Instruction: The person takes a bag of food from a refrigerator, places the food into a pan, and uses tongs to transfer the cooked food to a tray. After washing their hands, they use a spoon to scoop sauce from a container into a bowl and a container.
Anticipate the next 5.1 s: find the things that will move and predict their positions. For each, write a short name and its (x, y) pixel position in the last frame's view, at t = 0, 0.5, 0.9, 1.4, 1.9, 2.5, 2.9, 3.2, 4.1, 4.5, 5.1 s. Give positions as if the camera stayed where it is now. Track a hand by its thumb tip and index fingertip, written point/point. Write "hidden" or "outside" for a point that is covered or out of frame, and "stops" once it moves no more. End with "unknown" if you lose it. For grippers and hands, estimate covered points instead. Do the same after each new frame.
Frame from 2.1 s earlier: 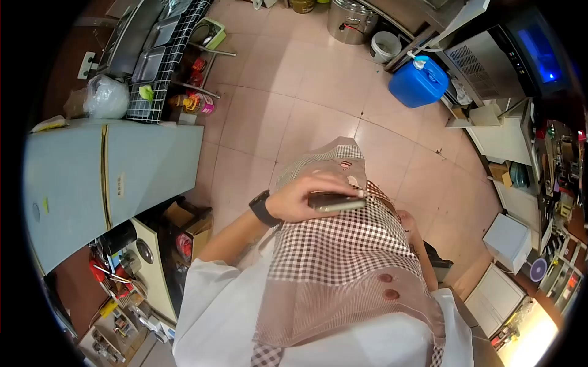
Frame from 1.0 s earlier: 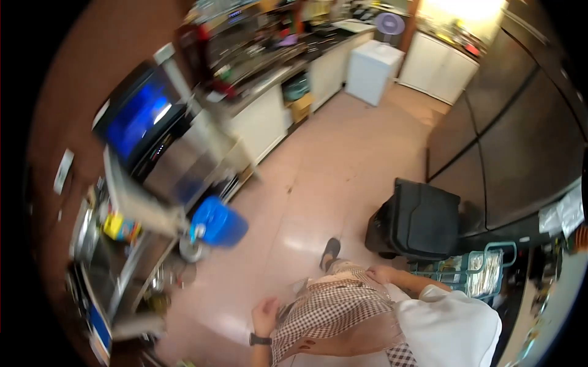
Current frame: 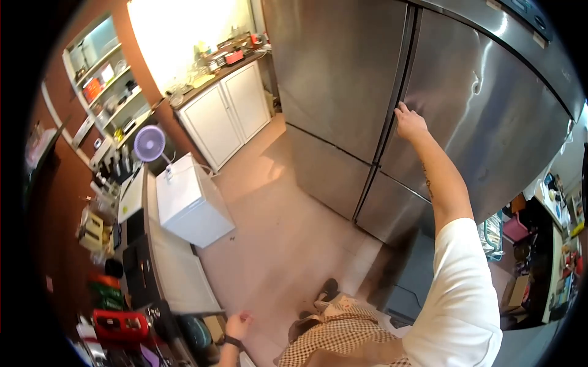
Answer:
stainless steel refrigerator door: (478, 115) (489, 126) (521, 265) (532, 285) (530, 301) (474, 125) (480, 153) (480, 153) (480, 153) hidden hidden
plastic bag of yellow noodles: hidden hidden hidden hidden (489, 82) (340, 200) (393, 303) outside hidden (551, 310) (550, 243)
left hand: (252, 317)/(249, 314) (311, 200)/(313, 196) (425, 107)/(430, 107) (453, 76)/(452, 72) (481, 66)/(479, 65) (343, 199)/(341, 197) (397, 301)/(395, 296) outside unknown
right hand: (402, 124)/(399, 111) (376, 175)/(382, 175) (402, 316)/(403, 310) (420, 354)/(421, 350) (406, 357)/(411, 353) (360, 260)/(361, 262) (384, 316)/(393, 311) outside (523, 362)/(521, 363) (550, 313)/(549, 312) (559, 222)/(560, 219)

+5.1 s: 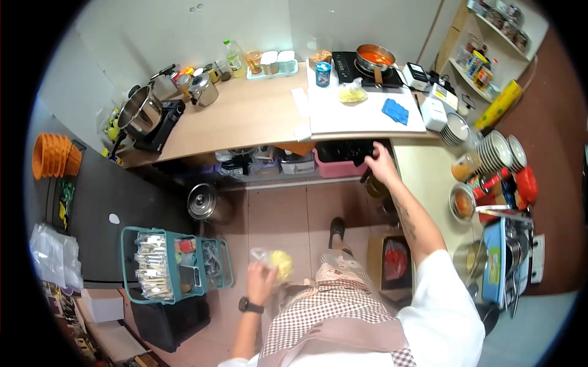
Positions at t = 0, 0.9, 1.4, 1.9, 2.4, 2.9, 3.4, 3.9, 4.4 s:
plastic bag of yellow noodles: (278, 264) (281, 222) (293, 240) (294, 228) (293, 215) (366, 325) outside outside outside
plastic bag of yellow noodles: (352, 94) (352, 94) (352, 94) (346, 96) (383, 187) outside outside outside outside
left hand: (275, 270)/(267, 271) (278, 220)/(273, 222) (289, 239)/(283, 245) (293, 225)/(288, 232) (291, 217)/(286, 215) (366, 325)/(365, 324) outside outside outside
right hand: (367, 158)/(375, 144) (345, 85)/(345, 75) (339, 59)/(339, 57) (352, 94)/(353, 88) (387, 188)/(388, 186) outside outside outside outside

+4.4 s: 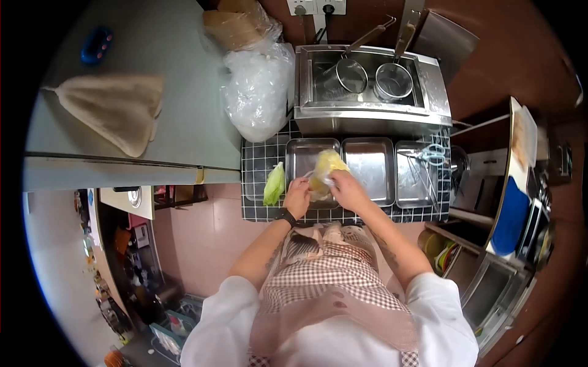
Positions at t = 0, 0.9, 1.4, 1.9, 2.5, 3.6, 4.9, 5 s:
noodle strainer with wooden handle: (349, 76) (344, 75) (340, 74) (335, 77) (335, 74) (335, 74) hidden hidden
rectangular steel tray: (369, 170) (369, 170) (369, 170) (369, 170) (369, 170) (395, 203) (538, 217) (537, 222)
metal tongs: (423, 179) (423, 179) (423, 179) (423, 179) (425, 176) (558, 243) (546, 252) (544, 249)
glass pan lid: hidden hidden hidden hidden hidden (551, 241) (547, 229) (547, 229)
left hand: (307, 195)/(310, 189) (351, 39)/(349, 38) (342, 40)/(340, 39) (337, 42)/(324, 29) (351, 213)/(342, 213) (364, 244)/(363, 240) (535, 227)/(534, 217) (535, 228)/(534, 220)
right hand: (332, 184)/(330, 177) (411, 40)/(410, 35) (408, 40)/(405, 36) (413, 43)/(415, 35) (431, 198)/(434, 191) (552, 251)/(551, 261) (546, 267)/(542, 268) (544, 264)/(541, 265)

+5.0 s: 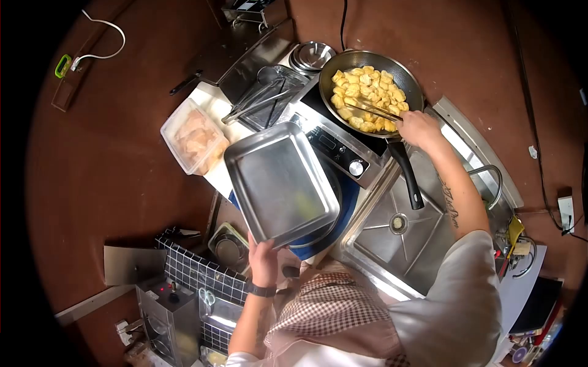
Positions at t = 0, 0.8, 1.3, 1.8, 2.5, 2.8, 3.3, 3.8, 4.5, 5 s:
rectangular steel tray: (281, 184) (313, 165) (316, 164) (314, 167) (313, 170) (313, 167) (307, 166) (227, 241) (209, 272) (211, 286)
metal tongs: (375, 110) (384, 93) (390, 119) (400, 98) (395, 109) (382, 109) (369, 143) (278, 204) (355, 64) (366, 73)
glass pan lid: (335, 216) (335, 216) (335, 216) (335, 216) (335, 216) (335, 216) (335, 216) (291, 200) (360, 100) (365, 94)
yellow food chunk: hidden (329, 133) (329, 133) (329, 133) (329, 133) (329, 133) (321, 128) (223, 202) (190, 240) (190, 254)
yellow food chunk: hidden hidden hidden (334, 155) (334, 155) (334, 155) (330, 150) (238, 217) (212, 248) (215, 260)
yellow food chunk: hidden hidden hidden (340, 170) (340, 170) (340, 170) (337, 170) (252, 232) (229, 259) (233, 268)
left hand: (268, 239)/(263, 220) (295, 221)/(290, 201) (297, 220)/(292, 199) (295, 223)/(291, 204) (295, 225)/(290, 204) (295, 222)/(289, 201) (291, 221)/(285, 200) (235, 290)/(234, 285) (236, 315)/(232, 314) (244, 323)/(245, 326)
right hand: (405, 122)/(406, 124) (409, 108)/(409, 107) (427, 131)/(425, 125) (432, 106)/(432, 110) (429, 115)/(427, 117) (414, 113)/(412, 115) (403, 155)/(402, 144) (306, 223)/(314, 204) (391, 103)/(399, 84) (395, 95)/(403, 81)

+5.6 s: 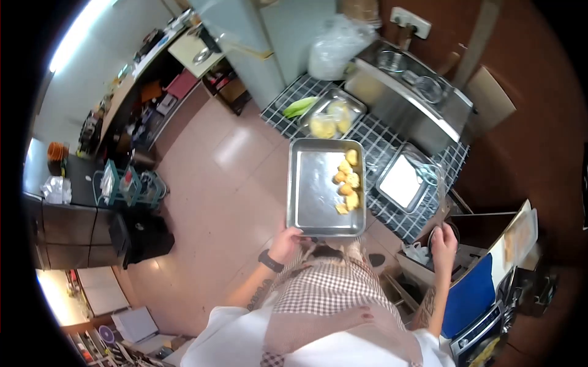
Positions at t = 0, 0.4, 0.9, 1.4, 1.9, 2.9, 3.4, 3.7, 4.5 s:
rectangular steel tray: (326, 187) (210, 168) (153, 123) (138, 95) (135, 64) (136, 44) stops
metal tongs: (442, 197) (340, 143) (209, 85) (162, 64) (147, 46) (147, 29) (141, 34) (148, 30) (144, 30)
yellow food chunk: (352, 157) (218, 139) (158, 107) (140, 83) (137, 55) (137, 39) (134, 36) (141, 34) hidden
yellow food chunk: (345, 167) (215, 147) (156, 110) (139, 86) (136, 57) (140, 32) hidden hidden hidden
yellow food chunk: (353, 180) (226, 154) (163, 111) (143, 86) (140, 57) (139, 39) (140, 39) (139, 40) (137, 34)
yellow food chunk: (352, 200) (232, 169) (169, 117) (147, 88) (141, 59) (140, 40) stops
yellow food chunk: (342, 209) (226, 176) (163, 121) (144, 92) (139, 62) (139, 43) stops
round fish ball: (339, 177) (214, 156) (155, 115) (139, 89) (136, 60) (137, 42) stops
round fish ball: (345, 189) (229, 166) (167, 121) (147, 92) (143, 62) (142, 43) stops
left hand: (297, 229)/(297, 209) (200, 207)/(201, 197) (149, 145)/(150, 142) (132, 107)/(134, 111) (129, 73)/(130, 75) (133, 51)/(133, 52) stops
right hand: (437, 229)/(436, 224) (342, 171)/(347, 173) (213, 92)/(216, 92) (165, 64)/(168, 64) (150, 44)/(153, 43) (150, 26)/(152, 25) (144, 29)/(146, 28) (151, 26)/(153, 25) (147, 25)/(148, 24)

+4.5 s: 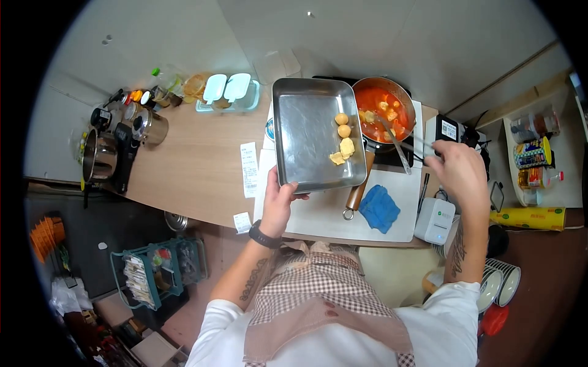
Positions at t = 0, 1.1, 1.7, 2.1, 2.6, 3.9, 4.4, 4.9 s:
rectangular steel tray: (319, 135) (312, 133) (312, 134) (311, 133) (310, 136) (297, 159) (320, 265) outside
metal tongs: (402, 139) (404, 121) (401, 120) (383, 166) (387, 157) (415, 131) (358, 339) outside
yellow food chunk: (368, 117) (356, 101) (356, 101) (356, 101) (356, 101) hidden hidden hidden
round fish ball: (342, 119) (335, 113) (370, 105) hidden hidden hidden hidden hidden
round fish ball: (344, 131) (375, 104) (360, 110) hidden hidden hidden hidden hidden
left hand: (292, 184)/(289, 164) (286, 182)/(284, 161) (287, 184)/(283, 162) (287, 182)/(283, 160) (284, 185)/(282, 163) (267, 208)/(269, 191) (260, 271)/(274, 258) outside
right hand: (433, 159)/(438, 154) (432, 143)/(438, 140) (425, 139)/(430, 138) (408, 172)/(411, 166) (419, 170)/(421, 164) (431, 161)/(437, 153) (326, 349)/(336, 344) outside

